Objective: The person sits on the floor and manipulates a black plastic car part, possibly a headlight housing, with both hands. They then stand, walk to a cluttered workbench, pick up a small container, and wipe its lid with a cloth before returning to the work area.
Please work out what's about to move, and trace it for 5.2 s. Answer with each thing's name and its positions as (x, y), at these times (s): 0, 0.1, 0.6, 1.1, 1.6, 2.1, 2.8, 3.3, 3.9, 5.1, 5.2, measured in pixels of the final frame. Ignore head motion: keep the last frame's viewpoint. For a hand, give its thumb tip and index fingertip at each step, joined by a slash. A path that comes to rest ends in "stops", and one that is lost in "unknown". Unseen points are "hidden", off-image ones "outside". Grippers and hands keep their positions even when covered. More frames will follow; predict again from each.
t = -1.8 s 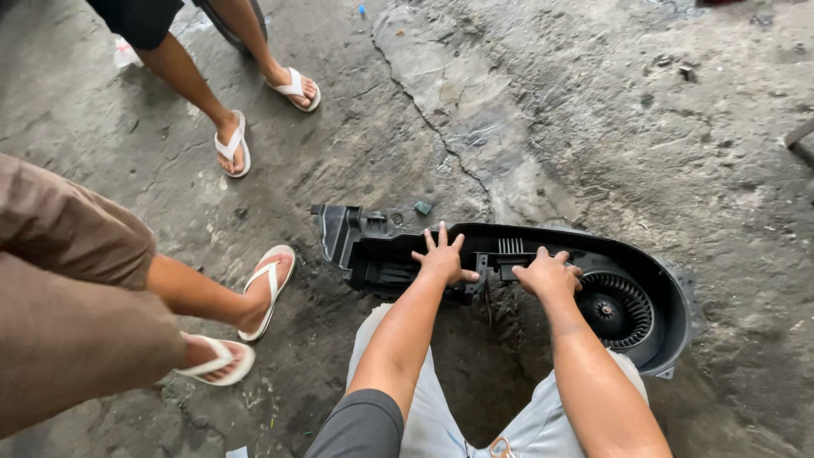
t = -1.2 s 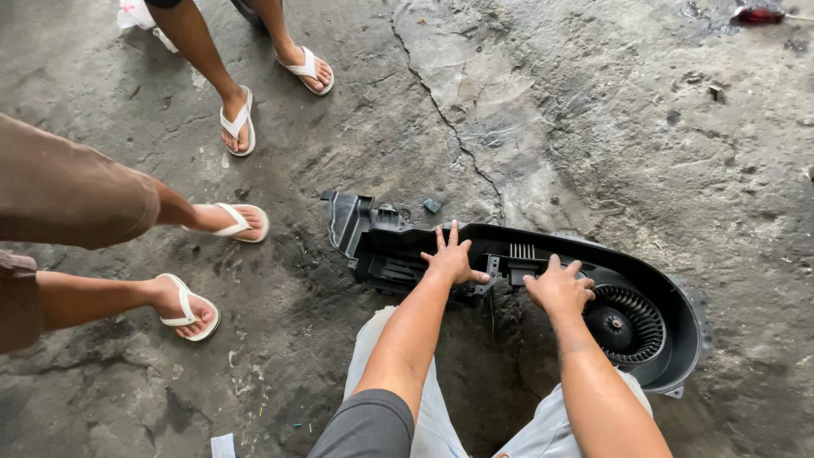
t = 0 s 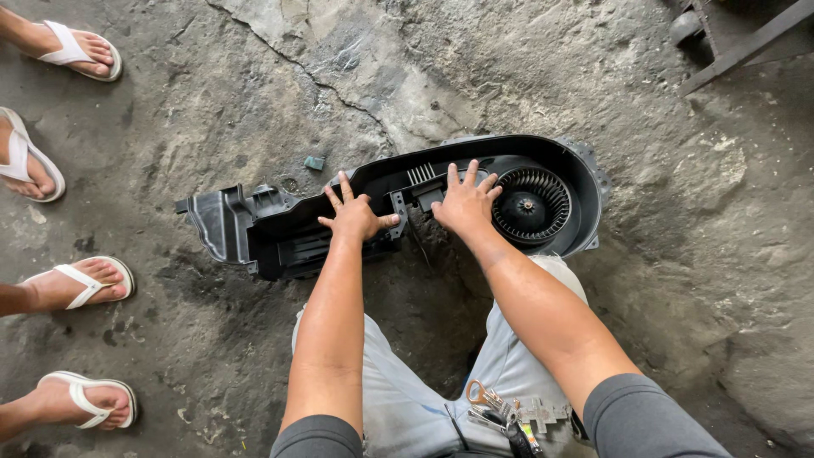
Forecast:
right hand: (434, 207)/(455, 163) (434, 208)/(455, 164) (433, 207)/(454, 165) (565, 163)/(593, 145) (565, 153)/(578, 148) (619, 139)/(623, 150) (570, 167)/(579, 150) (601, 139)/(607, 145) (553, 154)/(558, 145) (515, 142)/(524, 140) (524, 141)/(533, 142)

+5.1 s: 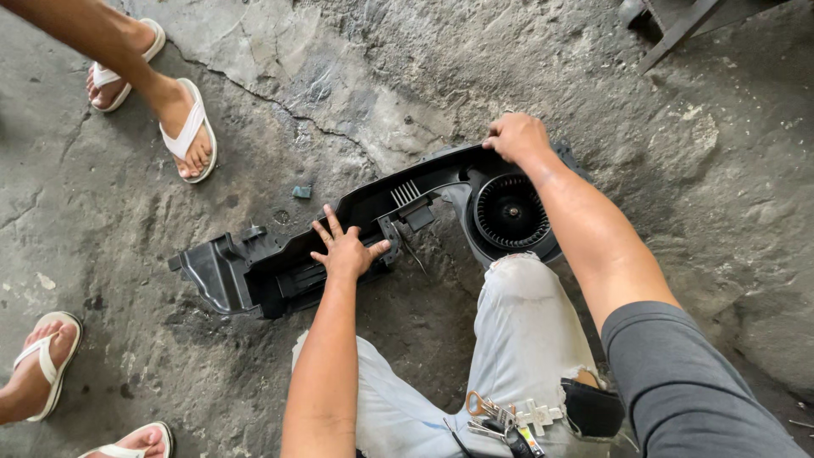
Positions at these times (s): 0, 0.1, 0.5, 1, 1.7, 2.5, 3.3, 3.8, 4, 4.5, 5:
right hand: (484, 144)/(493, 141) (493, 142)/(502, 141) (534, 146)/(539, 140) (582, 192)/(587, 193) (555, 152)/(564, 150) (565, 164)/(572, 155) (627, 250)/(650, 218) (581, 222)/(586, 221) (579, 210)/(581, 209) (540, 154)/(541, 158) (570, 177)/(572, 177)

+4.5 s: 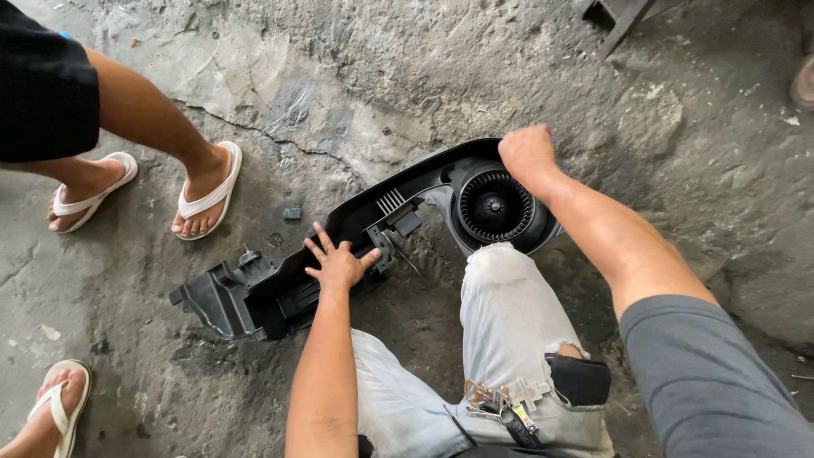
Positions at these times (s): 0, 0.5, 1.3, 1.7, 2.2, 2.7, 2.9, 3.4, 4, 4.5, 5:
right hand: (512, 150)/(514, 153) (542, 169)/(545, 168) (513, 201)/(511, 165) (417, 180)/(416, 160) (444, 153)/(434, 147) (402, 160)/(435, 139) (442, 147)/(468, 121) (560, 143)/(553, 129) (497, 138)/(503, 131) (538, 150)/(541, 147) (579, 194)/(579, 195)

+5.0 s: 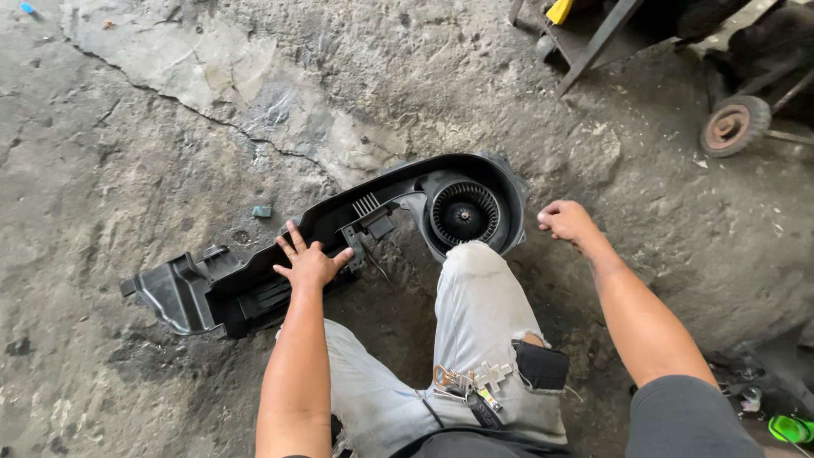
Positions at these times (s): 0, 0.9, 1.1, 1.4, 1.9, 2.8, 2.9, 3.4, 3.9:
black plastic blower housing with fan: (354, 228) (354, 227) (355, 226) (354, 227) (357, 223) (367, 213) (369, 209) (354, 228) (354, 229)
left hand: (353, 252)/(321, 248) (352, 252)/(321, 248) (353, 254)/(322, 248) (352, 252)/(322, 250) (352, 248)/(321, 243) (368, 242)/(339, 230) (367, 240)/(340, 230) (366, 260)/(338, 247) (365, 262)/(338, 250)
right hand: (537, 214)/(537, 215) (520, 202)/(521, 201) (508, 177)/(511, 168) (474, 162)/(474, 152) (423, 180)/(421, 167) (418, 211)/(418, 209) (415, 215)/(415, 210) (402, 211)/(401, 208) (388, 215)/(388, 212)

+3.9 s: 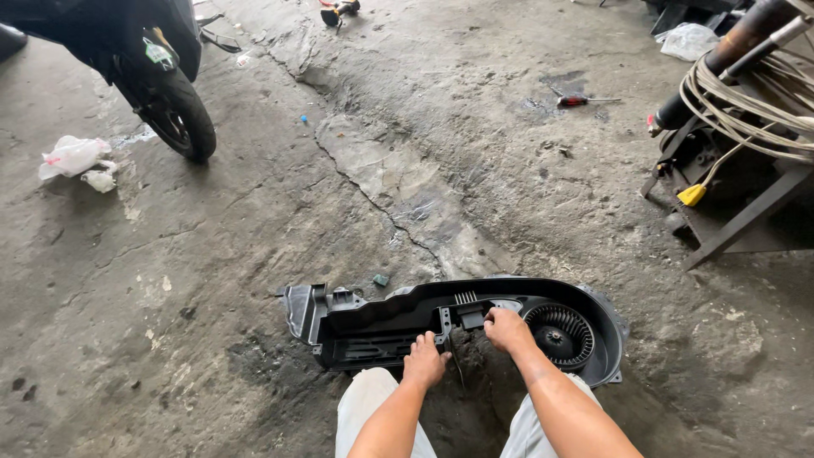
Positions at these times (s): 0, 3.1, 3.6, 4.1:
black plastic blower housing with fan: (452, 321) (230, 301) (26, 272) hidden
right hand: (485, 319)/(486, 317) (85, 343)/(139, 323) outside outside

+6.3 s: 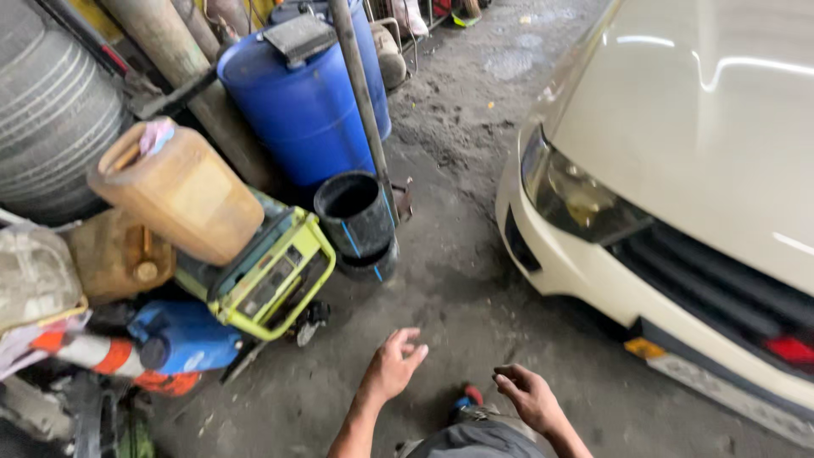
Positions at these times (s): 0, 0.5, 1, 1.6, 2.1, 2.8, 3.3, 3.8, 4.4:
left hand: (426, 347)/(417, 329) (416, 199)/(409, 197) (462, 45)/(460, 43) outside/(457, 1) outside outside outside outside outside
right hand: (501, 378)/(498, 371) (472, 162)/(469, 164) (494, 84)/(492, 88) outside outside outside outside outside outside

